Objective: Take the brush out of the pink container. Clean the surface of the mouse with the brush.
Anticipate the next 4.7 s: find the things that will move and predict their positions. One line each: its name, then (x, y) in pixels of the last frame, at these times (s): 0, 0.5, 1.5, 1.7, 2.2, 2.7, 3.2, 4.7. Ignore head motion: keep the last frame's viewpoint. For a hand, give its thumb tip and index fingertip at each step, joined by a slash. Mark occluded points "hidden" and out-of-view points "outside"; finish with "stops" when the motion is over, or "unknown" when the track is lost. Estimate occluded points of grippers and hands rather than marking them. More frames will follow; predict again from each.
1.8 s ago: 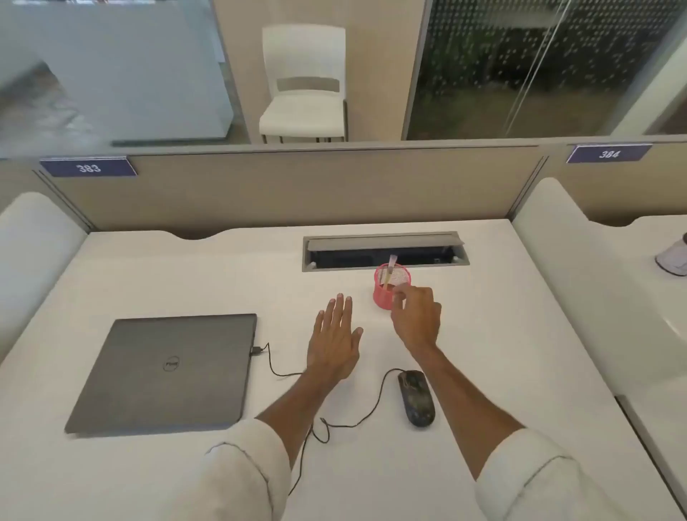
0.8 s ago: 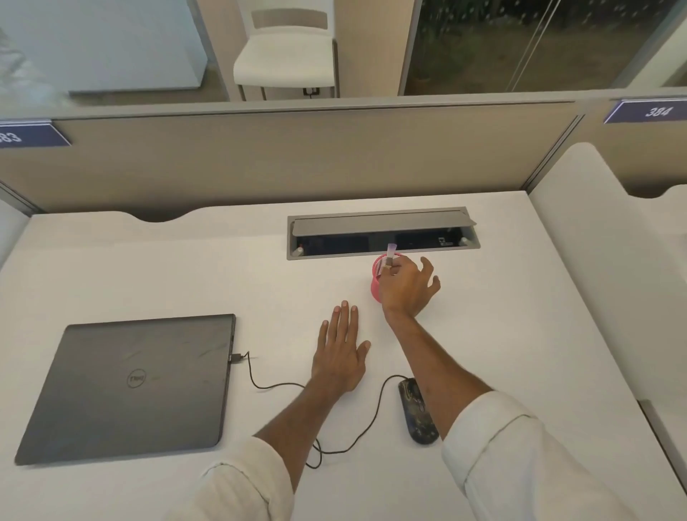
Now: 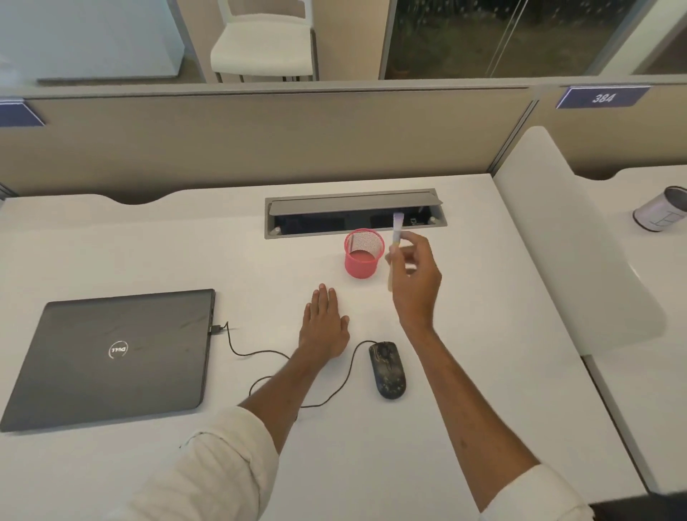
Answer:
small wooden-handled paintbrush: (395, 245) (432, 340) (441, 383) (434, 382) (429, 383) (437, 399) (460, 441) outside
black wired mouse: (388, 370) (388, 370) (388, 370) (388, 370) (388, 370) (392, 383) (403, 422) outside
left hand: (343, 315)/(329, 287) (365, 358)/(357, 330) (401, 407)/(366, 337) (402, 405)/(373, 337) (402, 405)/(373, 342) (405, 419)/(377, 351) (425, 471)/(391, 392) outside/(385, 507)
right hand: (395, 248)/(404, 236) (429, 349)/(419, 338) (434, 340)/(417, 370) (424, 338)/(408, 364) (418, 341)/(403, 368) (428, 353)/(410, 384) (448, 387)/(422, 419) (468, 512)/outside

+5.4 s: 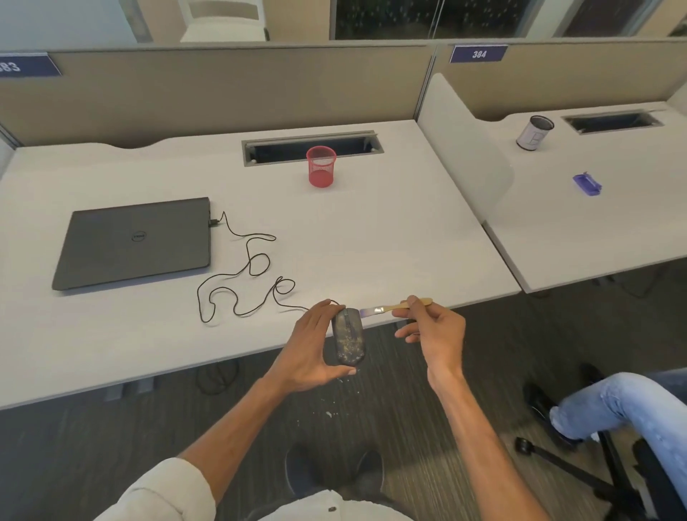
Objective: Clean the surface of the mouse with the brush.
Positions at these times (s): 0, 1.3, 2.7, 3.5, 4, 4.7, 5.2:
small wooden-handled paintbrush: (395, 307) (399, 312) (422, 324) (409, 334) (412, 336) (415, 345) (412, 349)
black wired mouse: (348, 336) (364, 342) (375, 341) stops
left hand: (360, 369)/(341, 305) (374, 371)/(355, 311) (386, 372)/(363, 312) (389, 374)/(367, 313) (388, 372)/(366, 311) (392, 370)/(370, 311) (392, 368)/(370, 311)
right hand: (415, 297)/(403, 302) (417, 303)/(407, 309) (441, 317)/(430, 324) (425, 325)/(418, 329) (430, 328)/(422, 331) (430, 338)/(423, 342) (428, 342)/(421, 344)

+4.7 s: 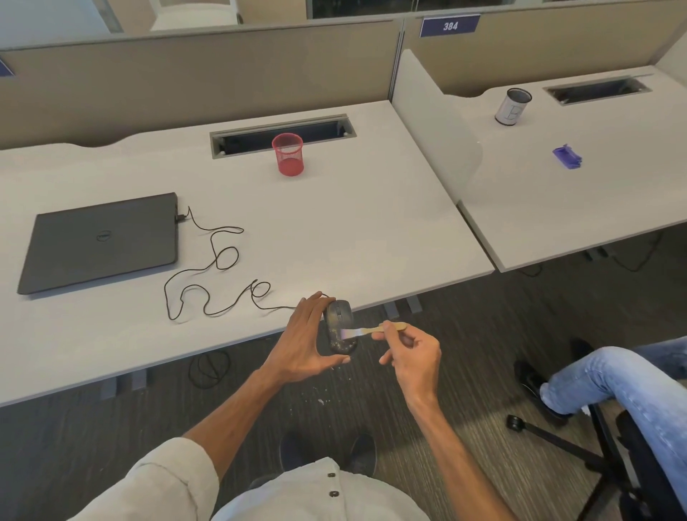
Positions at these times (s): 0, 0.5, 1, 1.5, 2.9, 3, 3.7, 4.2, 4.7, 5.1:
small wooden-handled paintbrush: (374, 330) (371, 334) (378, 338) (392, 337) (359, 358) (359, 353) (349, 358) (350, 352) (340, 345) (326, 359)
right hand: (389, 323)/(382, 327) (387, 326)/(380, 329) (395, 333)/(388, 333) (408, 333)/(400, 335) (366, 358)/(366, 354) (363, 355)/(363, 348) (352, 363)/(356, 353) (354, 358)/(356, 350) (341, 354)/(345, 343) (327, 368)/(331, 355)

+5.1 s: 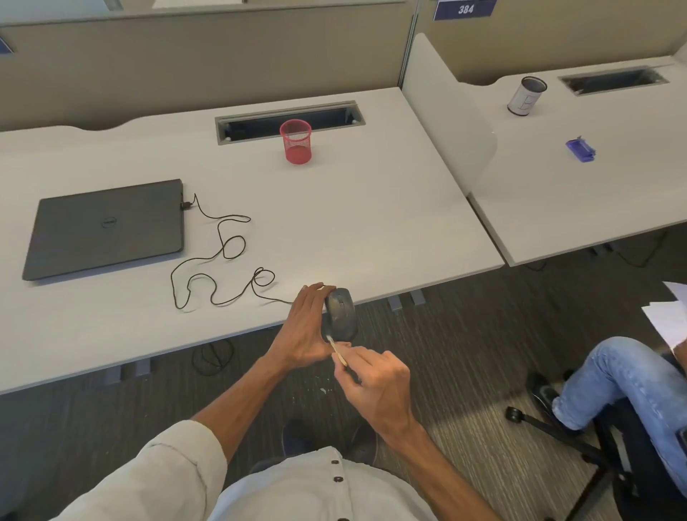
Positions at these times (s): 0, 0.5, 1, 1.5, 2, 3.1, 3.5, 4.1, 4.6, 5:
small wooden-handled paintbrush: (337, 351) (339, 338) (344, 322) (352, 330) (350, 349) (343, 340) (343, 329) (341, 327) (346, 313) (346, 321)
left hand: (353, 348)/(334, 291) (354, 341)/(334, 289) (351, 333)/(332, 284) (356, 341)/(337, 290) (364, 348)/(343, 292) (365, 344)/(344, 289) (359, 337)/(342, 291) stops
right hand: (338, 360)/(342, 347) (339, 349)/(342, 338) (344, 332)/(349, 319) (355, 341)/(359, 326) (355, 356)/(358, 344) (346, 346)/(350, 335) (344, 335)/(348, 327) (340, 337)/(346, 326) (346, 322)/(352, 311) (347, 331)/(352, 317)

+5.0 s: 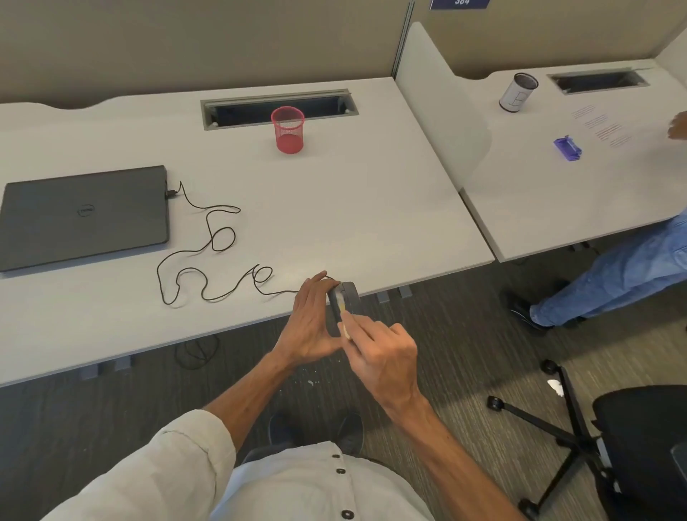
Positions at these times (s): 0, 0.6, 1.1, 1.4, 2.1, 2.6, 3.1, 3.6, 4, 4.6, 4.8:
small wooden-handled paintbrush: (343, 318) (329, 320) (335, 330) (351, 297) (357, 310) (359, 307) (369, 337) (378, 349) (375, 322) (389, 318) (385, 328)
left hand: (355, 333)/(337, 286) (350, 337)/(336, 289) (358, 329)/(340, 281) (363, 330)/(341, 279) (367, 330)/(346, 280) (369, 337)/(348, 283) stops
right hand: (345, 328)/(349, 313) (333, 335)/(334, 320) (337, 339)/(338, 327) (359, 314)/(357, 298) (364, 328)/(361, 311) (369, 326)/(366, 308) (371, 341)/(372, 334) (378, 347)/(377, 347) (381, 334)/(379, 326) (397, 318)/(390, 321) (397, 324)/(390, 328)

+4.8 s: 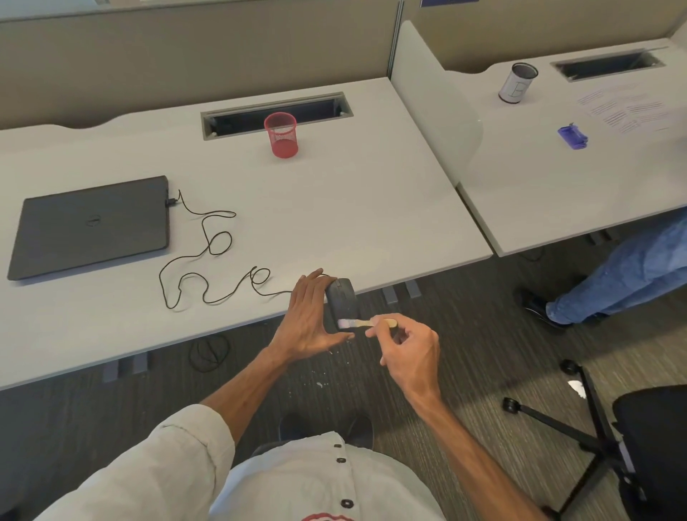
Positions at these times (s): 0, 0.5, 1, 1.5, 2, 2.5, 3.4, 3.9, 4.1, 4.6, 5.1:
small wooden-handled paintbrush: (367, 323) (367, 324) (373, 320) (376, 315) (367, 293) (367, 308) (357, 289) (360, 274) (356, 296) (360, 291) (368, 287)
black wired mouse: (342, 304) (342, 303) (343, 303) (342, 306) (340, 309) (337, 303) (335, 298) stops
left hand: (357, 335)/(332, 280) (357, 333)/(332, 279) (358, 333)/(334, 278) (356, 338)/(330, 281) (352, 341)/(328, 285) (351, 335)/(326, 279) (349, 329)/(324, 274) (345, 328)/(320, 273) stops
right hand: (379, 319)/(372, 323) (385, 318)/(375, 327) (389, 317)/(380, 324) (390, 313)/(383, 318) (375, 293)/(370, 300) (374, 301)/(372, 308) (363, 290)/(363, 288) (374, 283)/(373, 278) (366, 296)/(364, 297) (373, 292)/(370, 288) (384, 290)/(380, 288)

